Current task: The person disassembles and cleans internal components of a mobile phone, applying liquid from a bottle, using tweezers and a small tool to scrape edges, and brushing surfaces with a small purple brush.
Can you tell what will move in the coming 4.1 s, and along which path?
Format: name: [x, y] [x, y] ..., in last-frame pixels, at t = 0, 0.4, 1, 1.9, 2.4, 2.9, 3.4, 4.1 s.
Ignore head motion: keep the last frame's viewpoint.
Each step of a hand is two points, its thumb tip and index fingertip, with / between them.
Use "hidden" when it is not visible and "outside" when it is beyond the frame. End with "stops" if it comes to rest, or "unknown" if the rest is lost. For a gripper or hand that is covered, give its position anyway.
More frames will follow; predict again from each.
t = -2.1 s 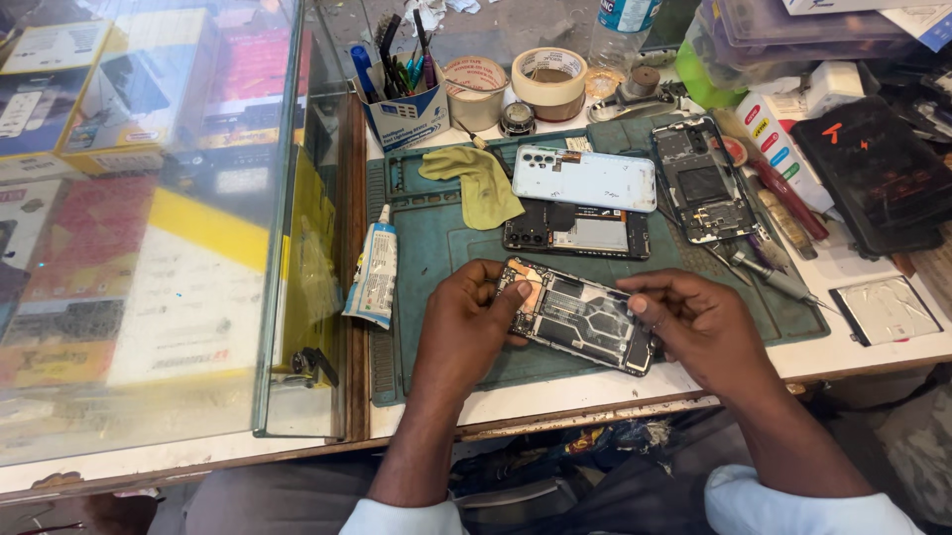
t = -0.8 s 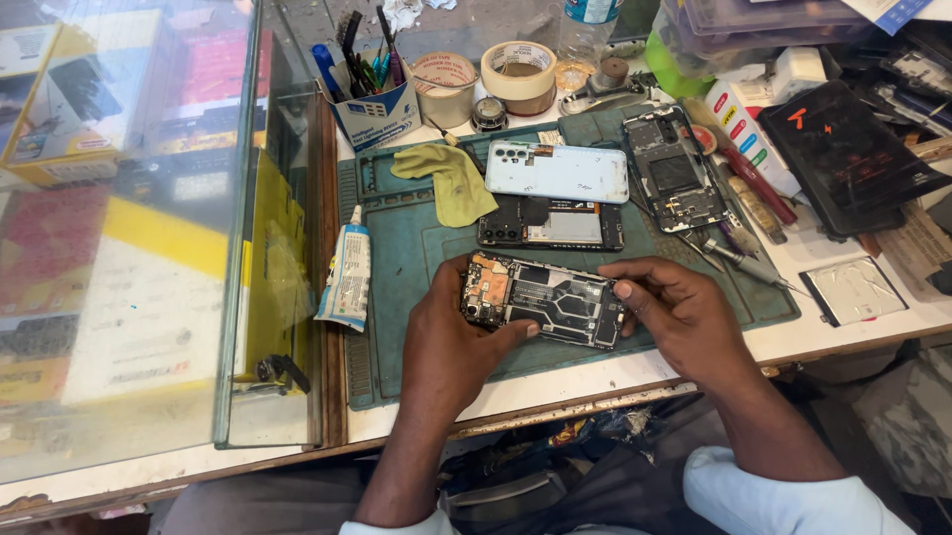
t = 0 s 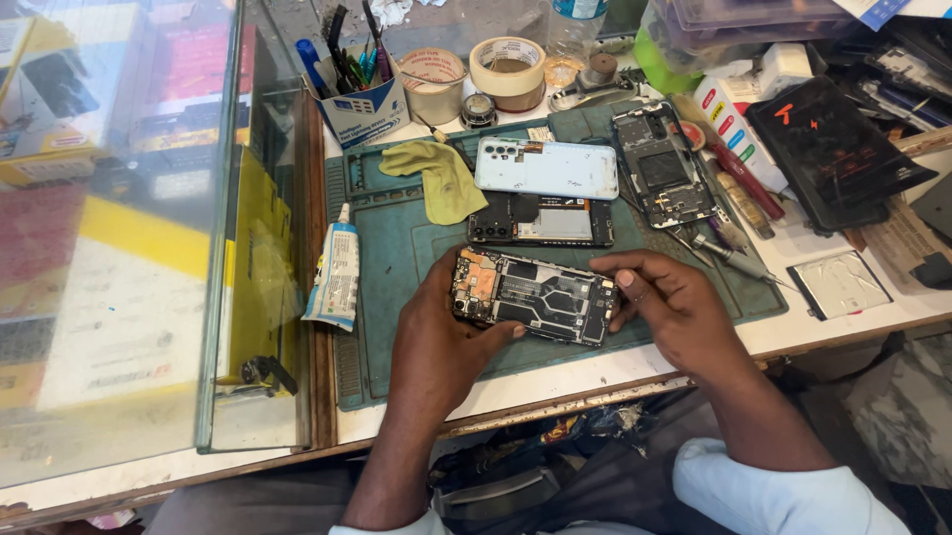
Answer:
opened phone chassis with copper patch: [535, 297] [534, 300] [542, 330] [519, 304] [509, 304] [496, 307] stops
left hand: [522, 332]/[466, 246] [516, 329]/[445, 233] [488, 329]/[477, 271] [517, 360]/[444, 246] [512, 353]/[457, 261] outside/[206, 493] outside [50, 451]/outside
right hand: [618, 279]/[595, 268] [626, 286]/[606, 275] [620, 327]/[610, 307] [586, 294]/[573, 269] [569, 289]/[557, 264] [550, 293]/[552, 268] [548, 295]/[551, 270] [548, 285]/[548, 264]

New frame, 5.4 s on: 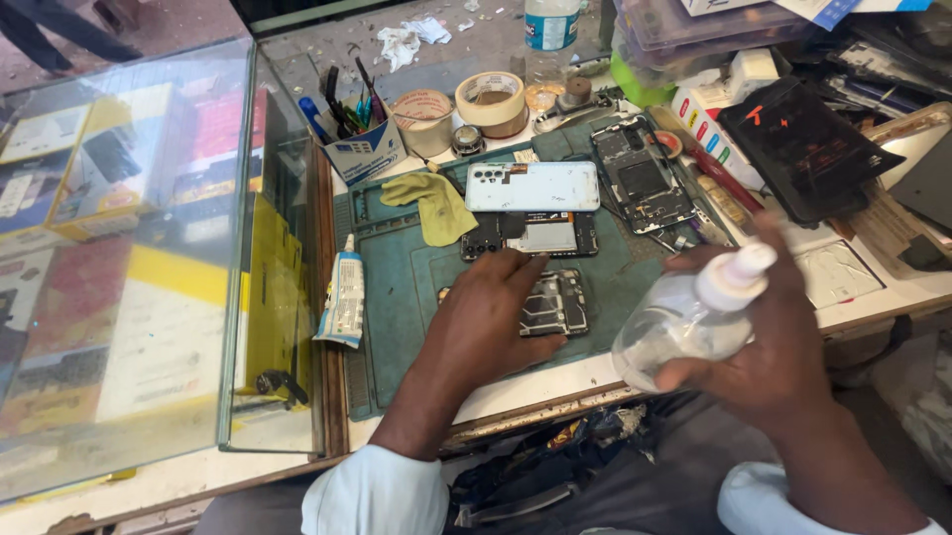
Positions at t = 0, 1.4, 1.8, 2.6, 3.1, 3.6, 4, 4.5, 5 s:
opened phone chassis with copper patch: [533, 303] [554, 264] [562, 269] [556, 262] [569, 280] [575, 289] stops
clear Relife spray bottle: [687, 322] [690, 266] [692, 262] [673, 350] [676, 354] [674, 331] [674, 327] [677, 325] [686, 325]
left hand: [552, 346]/[542, 260] [596, 318]/[568, 207] [602, 323]/[578, 209] [573, 303]/[581, 210] [595, 325]/[598, 226] [610, 337]/[606, 232] [609, 340]/[607, 233] stops
right hand: [652, 379]/[764, 215] [739, 201]/[695, 151] [698, 236]/[704, 154] [682, 295]/[648, 224] [659, 300]/[646, 231] [633, 316]/[627, 258] [636, 315]/[628, 254] [634, 310]/[629, 254] [653, 304]/[652, 234]

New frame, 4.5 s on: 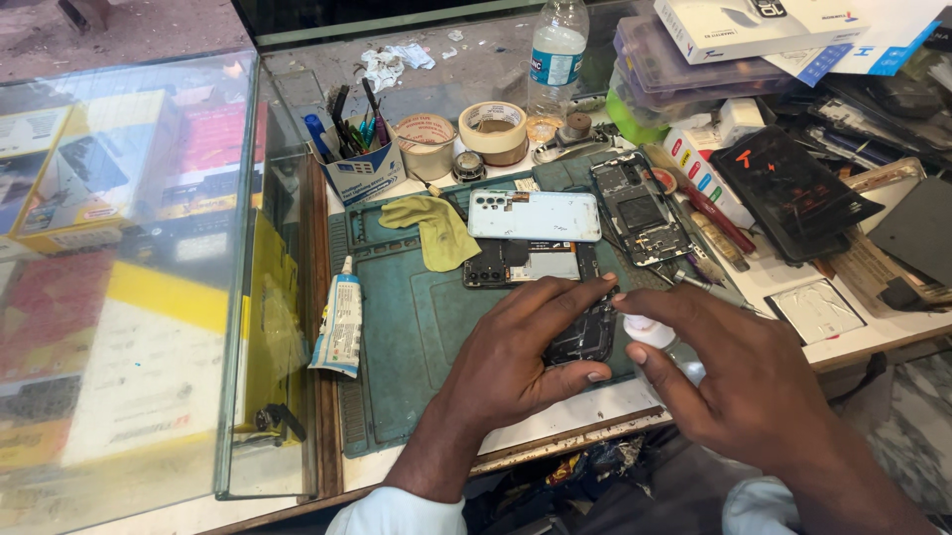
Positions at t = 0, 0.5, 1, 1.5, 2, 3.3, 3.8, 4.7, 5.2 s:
opened phone chassis with copper patch: [576, 333] [575, 333] [578, 347] [579, 352] [572, 355] [576, 357] [576, 358] [574, 353] [560, 342]
clear Relife spray bottle: [672, 369] [687, 367] [934, 297] [916, 275] stops
perforated metal tweezers: hidden hidden hidden hidden hidden hidden hidden [776, 176] [717, 295]
left hand: [613, 384]/[606, 275] [609, 382]/[600, 280] [612, 398]/[608, 294] [613, 408]/[607, 299] [607, 402]/[599, 307] [615, 406]/[604, 316] [612, 404]/[602, 318] [610, 401]/[597, 306] [588, 391]/[586, 294]
right hand: [632, 353]/[627, 296] [650, 347]/[650, 278] outside outside [673, 303]/[664, 290] [661, 303]/[653, 286] [696, 275]/[704, 237] [776, 180]/[820, 132] [728, 279]/[725, 235]

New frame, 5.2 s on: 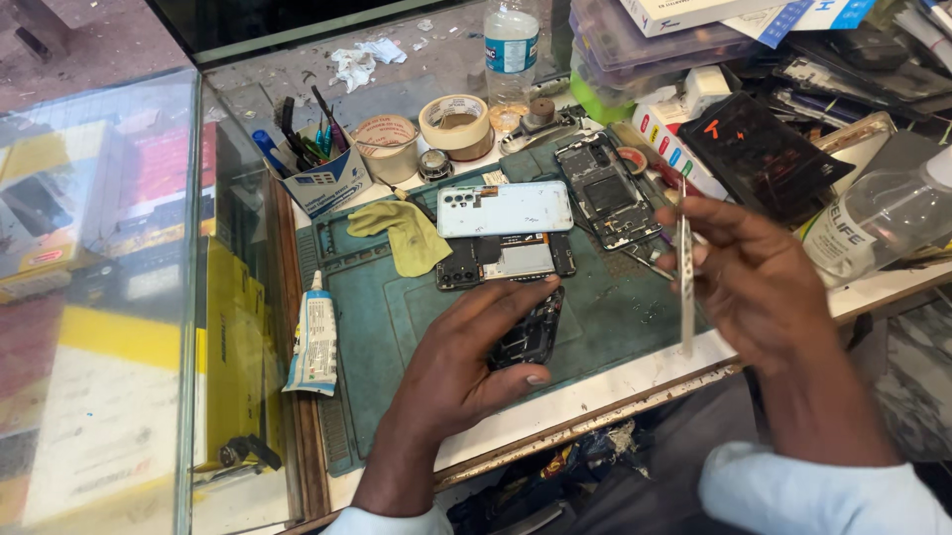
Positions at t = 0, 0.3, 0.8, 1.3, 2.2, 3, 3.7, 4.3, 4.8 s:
opened phone chassis with copper patch: [524, 333] [522, 341] [533, 356] [541, 362] [540, 368] stops
perforated metal tweezers: [686, 267] [676, 316] [693, 323] [700, 328] [687, 300] [705, 354] [669, 310] [676, 304] [692, 347]
left hand: [553, 381]/[548, 281] [546, 391]/[549, 286] [559, 410]/[561, 298] [569, 418]/[570, 305] [564, 427]/[572, 313] [569, 426]/[577, 315] [567, 436]/[578, 326] stops
right hand: [695, 250]/[688, 205] [629, 336]/[620, 313] [625, 345]/[621, 329] [628, 351]/[618, 336] [646, 323]/[629, 320] [624, 367]/[617, 348] [617, 344]/[611, 335] [632, 332]/[628, 322] [621, 362]/[619, 353]

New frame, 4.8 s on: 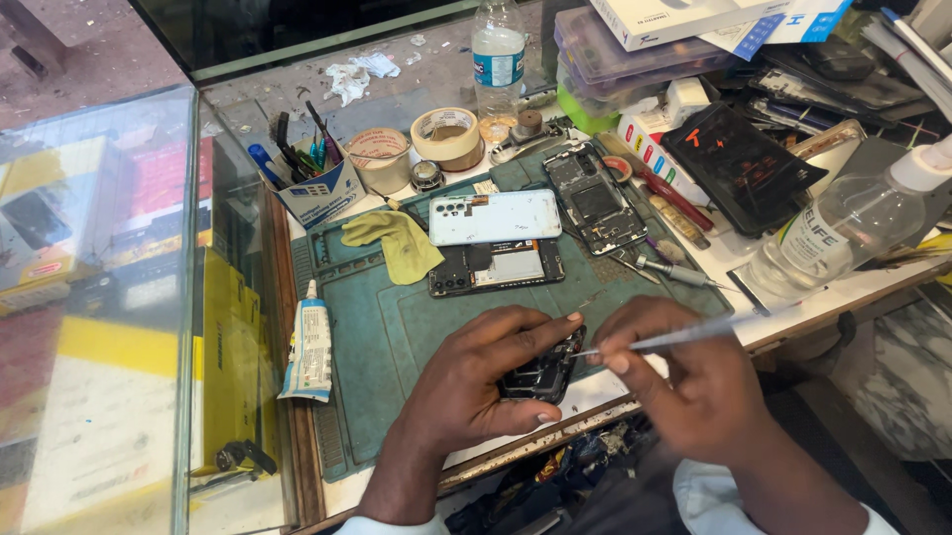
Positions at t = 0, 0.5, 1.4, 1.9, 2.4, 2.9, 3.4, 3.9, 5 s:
opened phone chassis with copper patch: [538, 370] [540, 370] [536, 372] [539, 380] [523, 365] [533, 372] [534, 367] [519, 355] [531, 362]
perforated metal tweezers: [681, 336] [686, 345] [663, 321] [655, 314] [653, 297] [576, 332] stops
left hand: [562, 425]/[572, 319] [561, 429]/[572, 320] [559, 429]/[568, 319] [562, 433]/[573, 327] [548, 425]/[553, 309] [567, 428]/[565, 318] [569, 423]/[564, 318] [556, 405]/[543, 303] [566, 413]/[558, 319]
right hand: [615, 357]/[613, 348] [620, 368]/[616, 358] [618, 344]/[618, 333] [608, 352]/[604, 340] [612, 322]/[601, 303] [584, 346]/[585, 323] [599, 325]/[604, 306] [666, 288]/[672, 280] [709, 184]/[697, 173]

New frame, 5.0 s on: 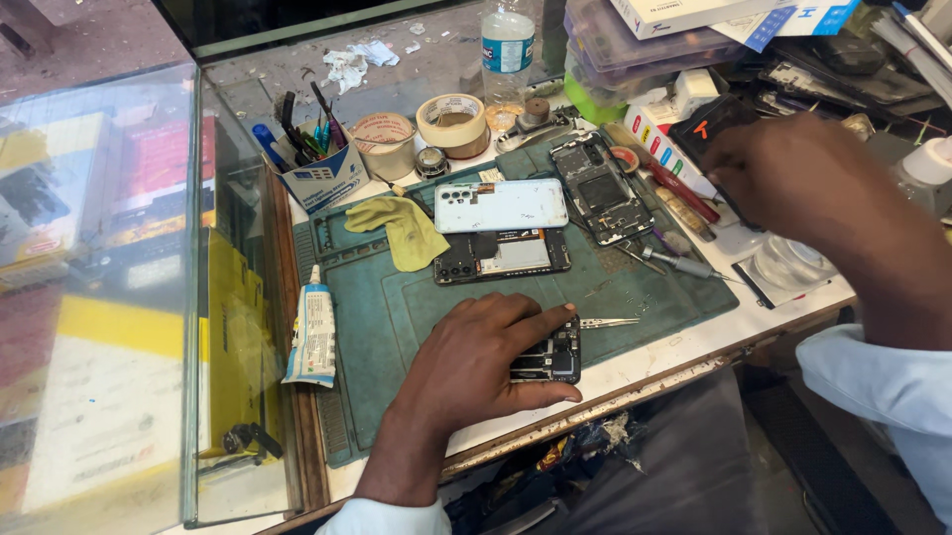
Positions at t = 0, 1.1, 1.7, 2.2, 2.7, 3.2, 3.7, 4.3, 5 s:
small purple brush: [669, 235] [818, 233] [599, 340] [597, 317] [584, 345] [589, 313] [584, 342] [582, 344] [578, 349]
left hand: [575, 404]/[567, 310] [571, 408]/[572, 296] [557, 399]/[566, 294] [562, 390]/[563, 286] [550, 395]/[560, 292] [548, 387]/[554, 285] [548, 397]/[558, 294] [541, 402]/[554, 295] [545, 394]/[551, 288]
right hand: [720, 177]/[708, 165] [819, 177]/[803, 195] [616, 338]/[597, 324] [612, 344]/[599, 335] [594, 337]/[600, 341] [597, 351]/[591, 352] [599, 343]/[595, 340] [594, 349]/[601, 349] [589, 355]/[578, 343]

